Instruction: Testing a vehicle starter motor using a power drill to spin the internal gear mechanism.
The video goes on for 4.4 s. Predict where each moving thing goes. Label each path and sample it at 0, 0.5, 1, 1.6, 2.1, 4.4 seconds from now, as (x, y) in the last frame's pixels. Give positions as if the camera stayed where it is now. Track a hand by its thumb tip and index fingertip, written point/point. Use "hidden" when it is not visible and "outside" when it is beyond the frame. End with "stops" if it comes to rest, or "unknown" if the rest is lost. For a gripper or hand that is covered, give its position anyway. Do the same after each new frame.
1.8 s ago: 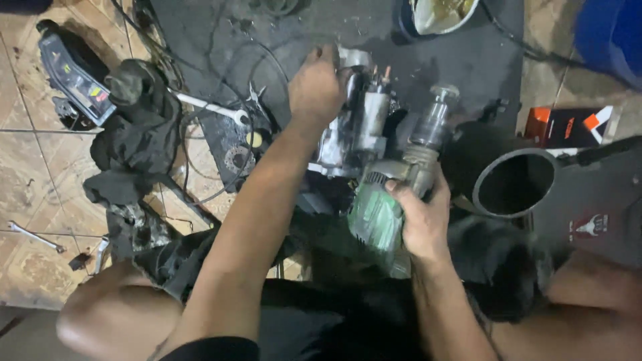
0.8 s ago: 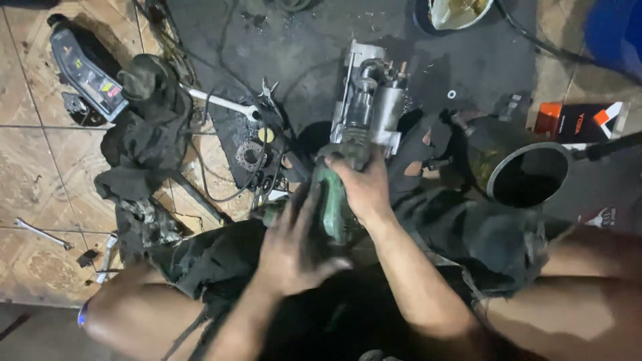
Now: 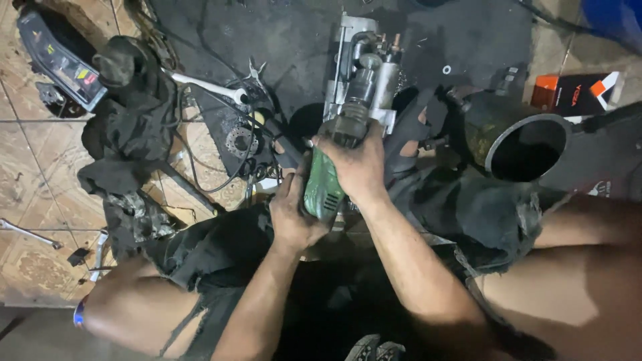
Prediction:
green power drill with wire brush: (338, 148) (336, 152) (335, 147) (337, 155) (333, 153) (348, 131)
left hand: (338, 201)/(313, 155) (339, 209)/(311, 160) (338, 200)/(310, 153) (336, 214)/(309, 160) (334, 215)/(306, 163) unknown
right hand: (306, 139)/(346, 128) (306, 141)/(349, 129) (304, 138)/(344, 125) (310, 139)/(352, 129) (302, 144)/(343, 133) (323, 149)/(361, 112)

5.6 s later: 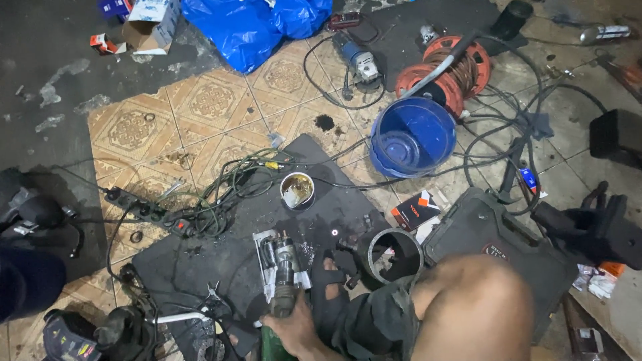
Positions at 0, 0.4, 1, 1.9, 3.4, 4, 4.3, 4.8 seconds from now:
green power drill with wire brush: (281, 313) (265, 331) (262, 312) (255, 309) (255, 331) (265, 343) (267, 349) (269, 343)
right hand: (267, 319)/(283, 293) (255, 322)/(264, 304) (249, 305)/(261, 295) (245, 296)/(254, 290) (247, 317)/(259, 311) (254, 328)/(264, 320) (254, 334)/(270, 326) (257, 331)/(270, 323)

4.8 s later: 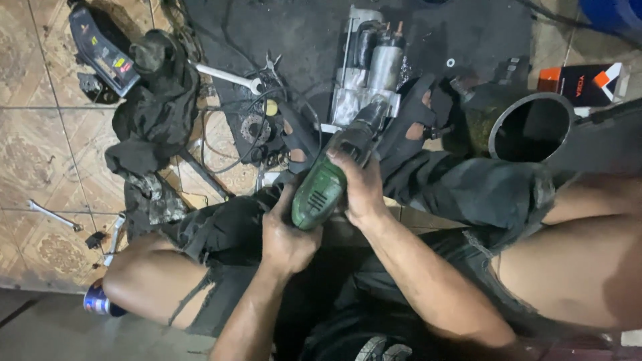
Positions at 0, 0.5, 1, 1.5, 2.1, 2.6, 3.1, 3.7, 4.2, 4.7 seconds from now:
green power drill with wire brush: (335, 168) (332, 168) (333, 165) (320, 182) (327, 142) (330, 125) (335, 123) (338, 120) (330, 137) (320, 166)
left hand: (325, 224)/(315, 191) (318, 225)/(307, 183) (320, 218)/(307, 175) (306, 231)/(298, 184) (320, 199)/(303, 157) (323, 184)/(312, 142) (326, 179)/(318, 148) (334, 178)/(323, 142) (327, 187)/(307, 147) (313, 215)/(303, 181)
right hand: (325, 149)/(338, 145) (320, 141)/(343, 142) (325, 138)/(342, 137) (308, 154)/(323, 153) (314, 119)/(332, 119) (314, 102)/(335, 101) (321, 98)/(343, 95) (322, 99)/(338, 96) (312, 114)/(331, 112) (302, 142)/(322, 142)

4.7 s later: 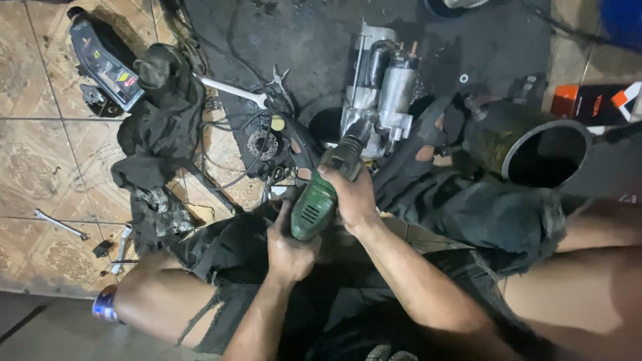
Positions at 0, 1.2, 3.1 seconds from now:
green power drill with wire brush: (326, 186) (211, 236) (321, 192)
silver and black starter motor: (381, 90) (360, 84) (384, 109)
left hand: (318, 235)/(309, 200) (255, 276)/(220, 241) (330, 240)/(300, 206)
right hand: (309, 163)/(328, 161) (348, 115)/(401, 76) (324, 165)/(317, 156)

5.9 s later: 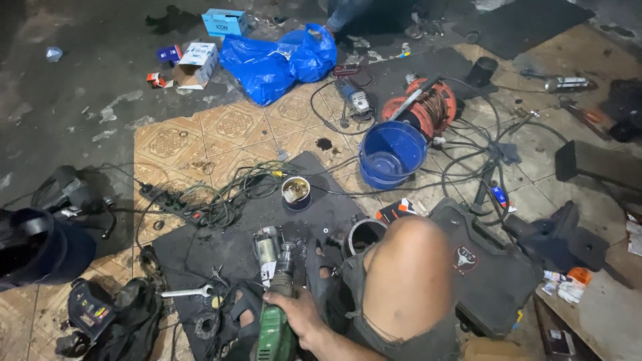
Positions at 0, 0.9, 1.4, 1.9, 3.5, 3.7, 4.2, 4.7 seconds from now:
green power drill with wire brush: (277, 316) (306, 294) (312, 292) (243, 309) hidden hidden (283, 297) (262, 342)
right hand: (270, 298)/(274, 296) (321, 266)/(297, 260) (314, 272)/(286, 276) (250, 282)/(243, 283) unknown

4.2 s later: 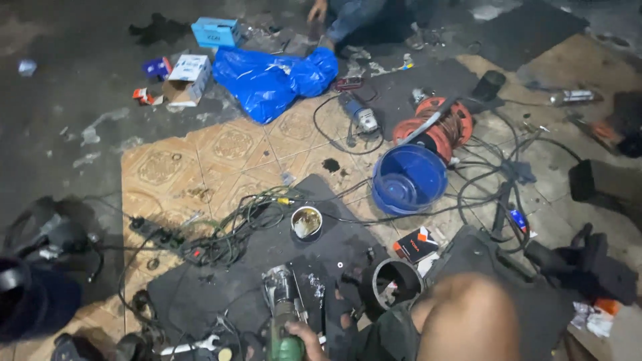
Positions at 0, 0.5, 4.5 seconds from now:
green power drill with wire brush: (286, 331) outside outside
right hand: (295, 328)/(286, 323) outside/(260, 360) (249, 347)/(245, 340)

